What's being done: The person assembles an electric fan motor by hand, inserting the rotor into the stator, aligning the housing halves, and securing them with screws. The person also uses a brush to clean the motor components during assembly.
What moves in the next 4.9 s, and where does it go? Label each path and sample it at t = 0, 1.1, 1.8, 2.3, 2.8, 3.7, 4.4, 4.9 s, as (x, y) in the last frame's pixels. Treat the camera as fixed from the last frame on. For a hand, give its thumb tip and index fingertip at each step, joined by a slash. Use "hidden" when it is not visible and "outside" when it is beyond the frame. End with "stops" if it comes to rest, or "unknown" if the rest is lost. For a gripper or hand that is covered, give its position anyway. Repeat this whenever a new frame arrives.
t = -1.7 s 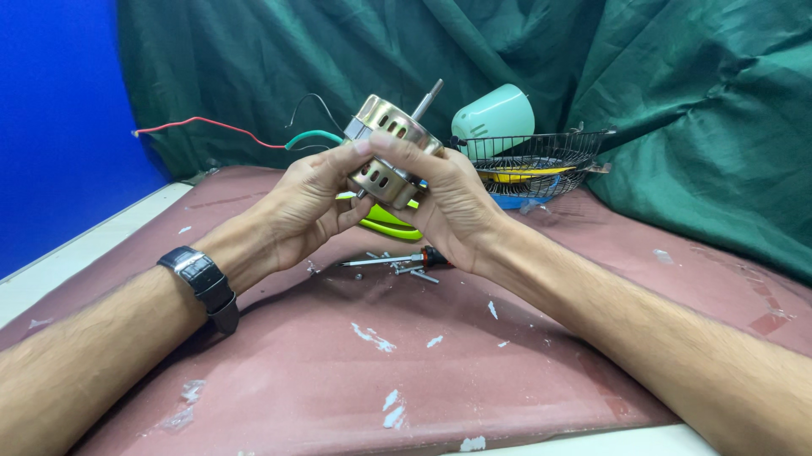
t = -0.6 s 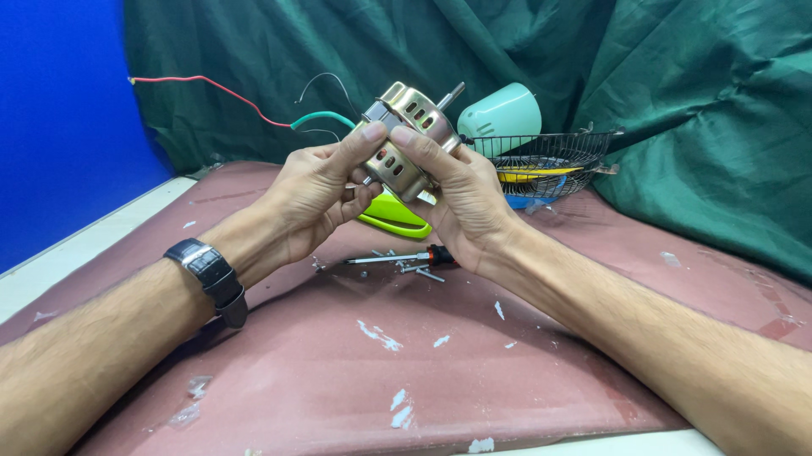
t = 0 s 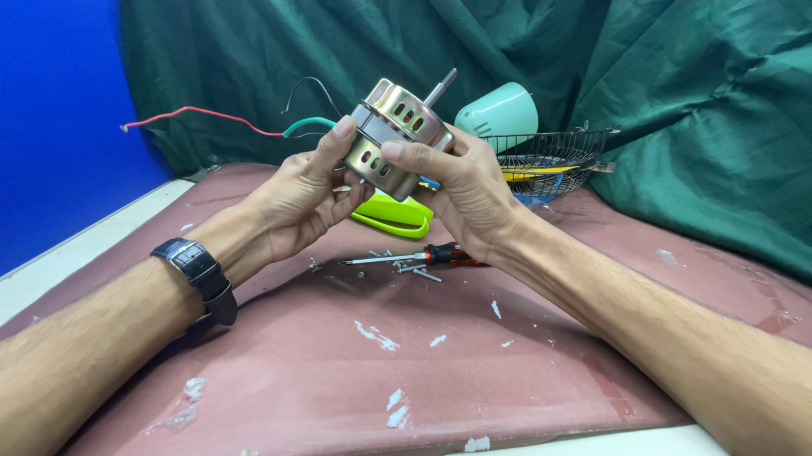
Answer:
brass-colored electric fan motor with wires: (397, 138) (406, 153) (411, 148) (412, 151) (406, 152) (403, 151) (410, 147) (402, 150)
left hand: (345, 122)/(373, 162) (364, 141)/(389, 170) (403, 157)/(395, 169) (400, 159)/(409, 169) (392, 165)/(400, 168) (384, 157)/(386, 160) (384, 193)/(397, 127) (383, 158)/(388, 158)
right hand: (396, 150)/(390, 129) (390, 147)/(397, 140) (413, 131)/(406, 130) (412, 134)/(403, 131) (403, 139)/(400, 134) (401, 141)/(402, 130) (417, 120)/(411, 123) (387, 143)/(392, 136)

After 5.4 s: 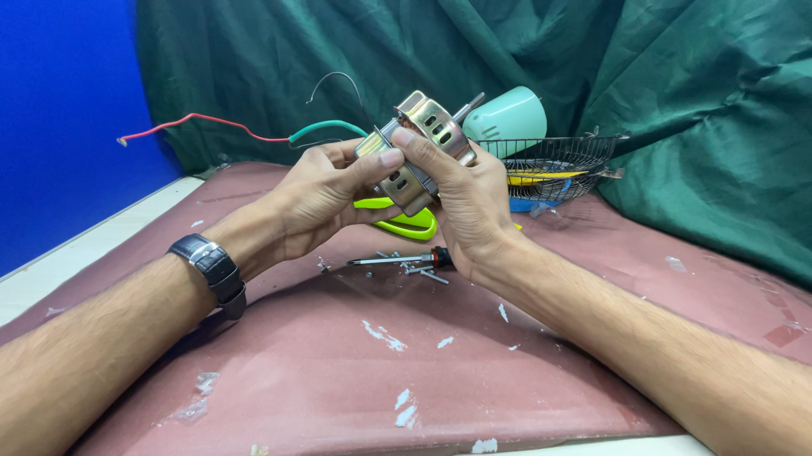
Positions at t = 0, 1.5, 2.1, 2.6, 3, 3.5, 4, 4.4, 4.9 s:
brass-colored electric fan motor with wires: (415, 152) (390, 153) (363, 152) (364, 155) (367, 155) (368, 159) (368, 157) (367, 165) (361, 164)
left hand: (394, 154)/(407, 158) (386, 121)/(410, 140) (384, 167)/(350, 110) (385, 150)/(352, 110) (390, 154)/(357, 106) (391, 170)/(361, 107) (388, 166)/(359, 106) (384, 167)/(363, 117) (373, 159)/(365, 122)
right hand: (406, 140)/(404, 136) (411, 124)/(393, 142) (398, 170)/(382, 137) (399, 174)/(389, 144) (401, 181)/(394, 135) (404, 189)/(393, 122) (410, 160)/(387, 138) (407, 171)/(390, 145) (398, 165)/(389, 150)

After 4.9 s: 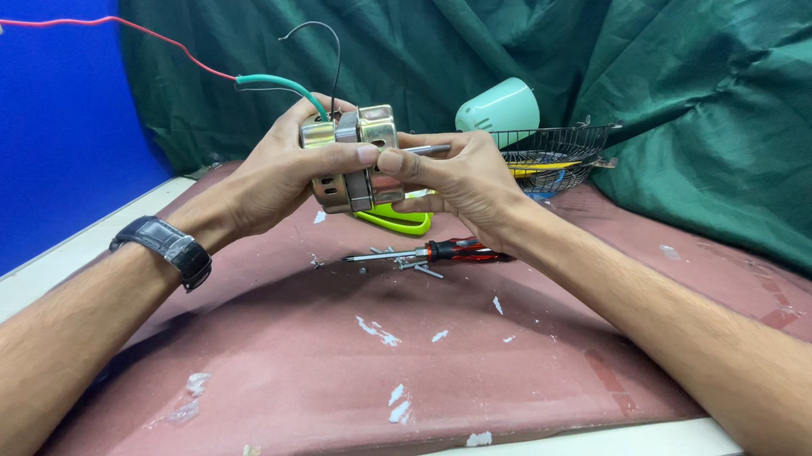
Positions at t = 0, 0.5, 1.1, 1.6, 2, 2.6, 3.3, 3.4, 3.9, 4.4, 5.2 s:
brass-colored electric fan motor with wires: (351, 158) (351, 165) (353, 168) (361, 173) (364, 175) (364, 171) (360, 175) (361, 175) (358, 173) (371, 176) (345, 163)
left hand: (364, 153)/(356, 116) (361, 156)/(356, 123) (365, 162)/(362, 128) (377, 184)/(367, 138) (385, 181)/(372, 136) (383, 188)/(364, 130) (378, 177)/(369, 137) (378, 178)/(367, 139) (374, 177)/(367, 137) (389, 201)/(371, 134) (361, 151)/(355, 129)
right hand: (388, 158)/(380, 144) (382, 174)/(382, 145) (391, 152)/(380, 146) (396, 137)/(388, 185) (395, 125)/(391, 191) (399, 125)/(388, 183) (386, 147)/(379, 173) (388, 148)/(381, 172) (386, 147)/(380, 164) (398, 126)/(395, 189) (387, 173)/(388, 120)

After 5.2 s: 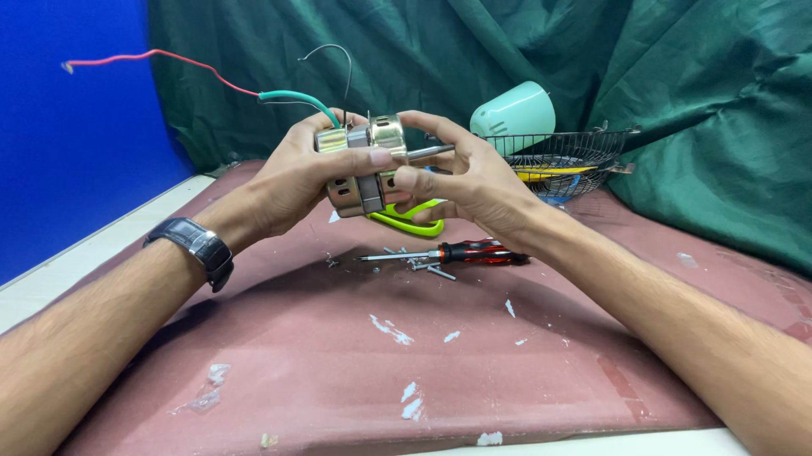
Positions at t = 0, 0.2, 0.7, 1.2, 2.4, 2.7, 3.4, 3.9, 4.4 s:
brass-colored electric fan motor with wires: (363, 166) (369, 174) (372, 179) (369, 199) (364, 201) (367, 201) (370, 208) (371, 208) (374, 193)
left hand: (379, 154)/(373, 131) (386, 170)/(376, 141) (387, 186)/(380, 144) (381, 220)/(378, 165) (381, 214)/(373, 168) (379, 214)/(375, 167) (384, 214)/(377, 174) (383, 216)/(377, 176) (386, 199)/(382, 158)
right hand: (404, 177)/(406, 123) (400, 195)/(401, 127) (400, 206)/(398, 132) (391, 238)/(395, 158) (382, 234)/(385, 154) (384, 228)/(386, 163) (383, 234)/(384, 170) (393, 229)/(390, 174) (397, 192)/(389, 156)

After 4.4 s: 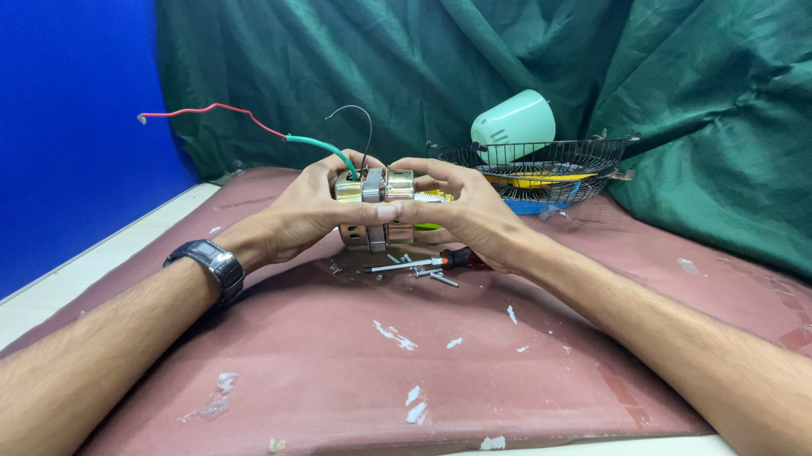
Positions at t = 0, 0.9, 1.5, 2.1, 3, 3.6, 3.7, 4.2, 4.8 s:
brass-colored electric fan motor with wires: (374, 208) (373, 200) (373, 205) (375, 204) (373, 201) (359, 186) (360, 181) (366, 168) (382, 158)
left hand: (386, 214)/(382, 173) (385, 230)/(381, 163) (388, 227)/(382, 161) (384, 232)/(389, 162) (385, 244)/(395, 170) (368, 181)/(371, 162) (371, 164)/(386, 169) (343, 122)/(389, 153) (360, 106)/(392, 137)
right hand: (397, 208)/(389, 171) (393, 219)/(394, 162) (392, 240)/(392, 167) (389, 223)/(394, 169) (389, 220)/(390, 169) (387, 215)/(409, 146) (389, 208)/(415, 135) (373, 221)/(399, 149) (375, 202)/(404, 133)

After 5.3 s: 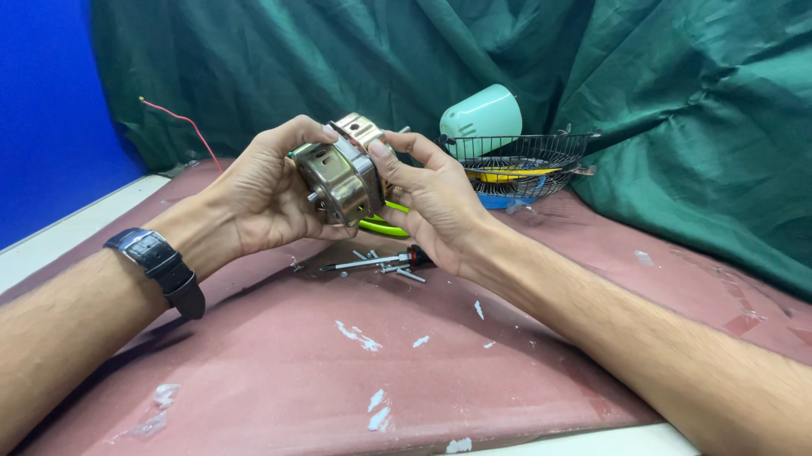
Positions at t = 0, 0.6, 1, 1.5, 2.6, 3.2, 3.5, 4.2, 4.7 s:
brass-colored electric fan motor with wires: (345, 171) (343, 177) (346, 184) (349, 192) (338, 174) (335, 172) (337, 173) stops
left hand: (331, 130)/(356, 153) (327, 139)/(355, 154) (336, 142)/(359, 165) (341, 142)/(360, 178) (319, 135)/(349, 165) (313, 130)/(349, 163) (317, 130)/(351, 165) (316, 127)/(346, 163) (323, 133)/(351, 169)
right hand: (379, 147)/(373, 142) (372, 148)/(366, 146) (365, 157)/(363, 150) (373, 162)/(363, 162) (370, 146)/(365, 147) (363, 147)/(350, 115) (366, 146)/(352, 110) (361, 143)/(351, 101) (352, 176)/(335, 129)

